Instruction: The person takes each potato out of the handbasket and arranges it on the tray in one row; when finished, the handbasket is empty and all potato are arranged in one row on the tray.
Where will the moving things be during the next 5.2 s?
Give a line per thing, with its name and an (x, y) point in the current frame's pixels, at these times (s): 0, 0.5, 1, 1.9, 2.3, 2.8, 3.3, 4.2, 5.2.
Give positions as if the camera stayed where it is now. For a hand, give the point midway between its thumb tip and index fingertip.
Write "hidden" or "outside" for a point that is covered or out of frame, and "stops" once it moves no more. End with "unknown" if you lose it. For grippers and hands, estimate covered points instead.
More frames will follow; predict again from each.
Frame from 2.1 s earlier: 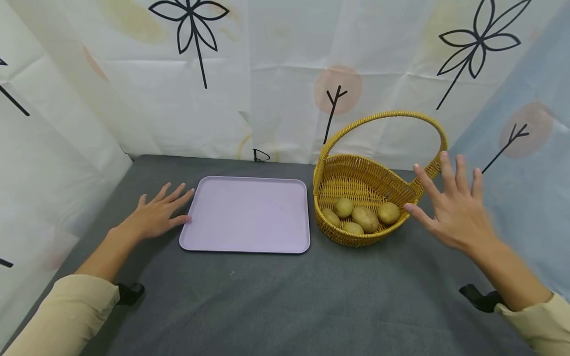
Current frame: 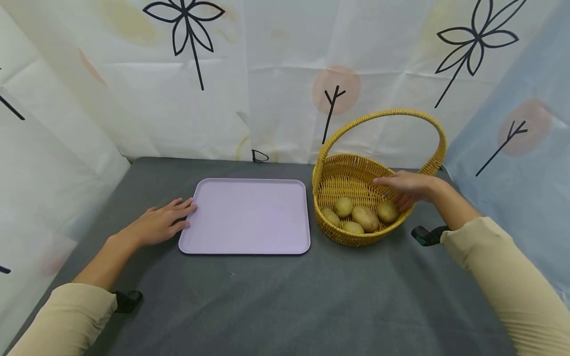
oval yellow potato: (387, 212) (383, 211) (383, 212) (382, 210) (378, 205) (364, 209) (338, 217) (255, 232) (212, 237)
right hand: (380, 181) (375, 188) (374, 195) (375, 208) (375, 200) (362, 203) (336, 214) (249, 230) (207, 237)

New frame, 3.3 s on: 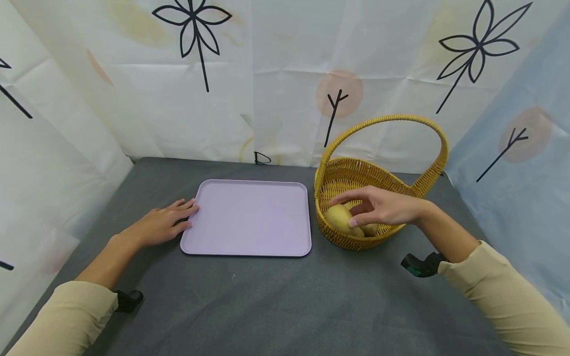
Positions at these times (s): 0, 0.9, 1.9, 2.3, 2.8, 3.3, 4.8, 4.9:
oval yellow potato: (339, 219) (256, 232) (214, 237) stops
right hand: (338, 216) (251, 230) (209, 237) (214, 237) (253, 240) (332, 203) (362, 217) (362, 218)

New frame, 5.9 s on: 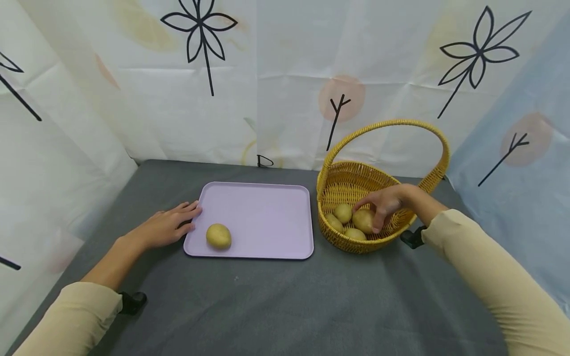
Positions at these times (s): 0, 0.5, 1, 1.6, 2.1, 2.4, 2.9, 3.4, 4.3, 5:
large brownish potato: (364, 221) (366, 212) (353, 215) (310, 220) (280, 234) (268, 234) (248, 238) (239, 238) stops
right hand: (362, 222) (363, 215) (349, 218) (305, 224) (273, 236) (261, 237) (241, 241) (230, 240) (246, 239) (316, 222)

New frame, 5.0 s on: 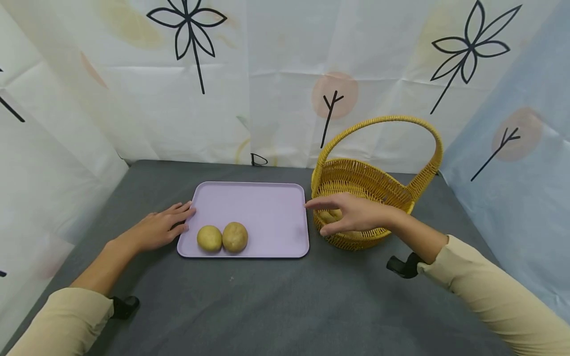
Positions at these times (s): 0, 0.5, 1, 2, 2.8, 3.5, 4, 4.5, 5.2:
small round potato: (350, 232) (350, 232) (350, 232) (348, 231) (352, 230) (358, 217) (339, 204) (305, 218) (267, 240)
right hand: (311, 220) (349, 221) (352, 229) (348, 233) (352, 233) (357, 218) (338, 206) (303, 220) (263, 241)

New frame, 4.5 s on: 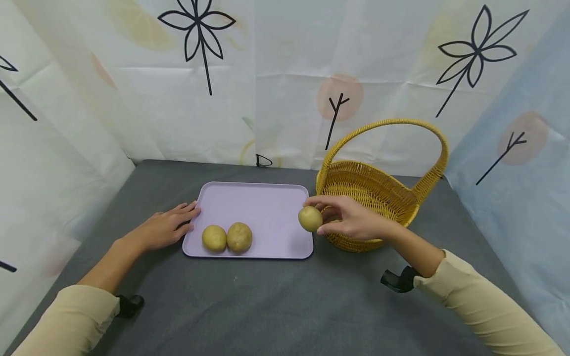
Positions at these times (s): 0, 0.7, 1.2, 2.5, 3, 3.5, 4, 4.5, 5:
small round potato: (310, 219) (271, 240) (263, 241) (265, 235) stops
right hand: (308, 220) (268, 241) (262, 242) (340, 206) (345, 209) stops

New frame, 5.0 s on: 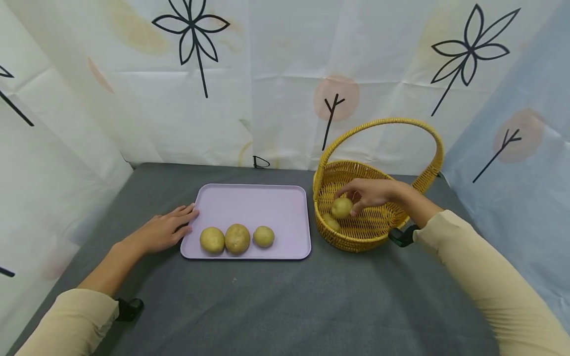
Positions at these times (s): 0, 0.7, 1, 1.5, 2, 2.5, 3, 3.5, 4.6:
small yellow potato: (341, 208) (317, 219) (297, 232) (285, 242) (278, 245) stops
right hand: (341, 209) (316, 222) (296, 234) (285, 242) (277, 238) (280, 240) (313, 213) (329, 207) (329, 221)

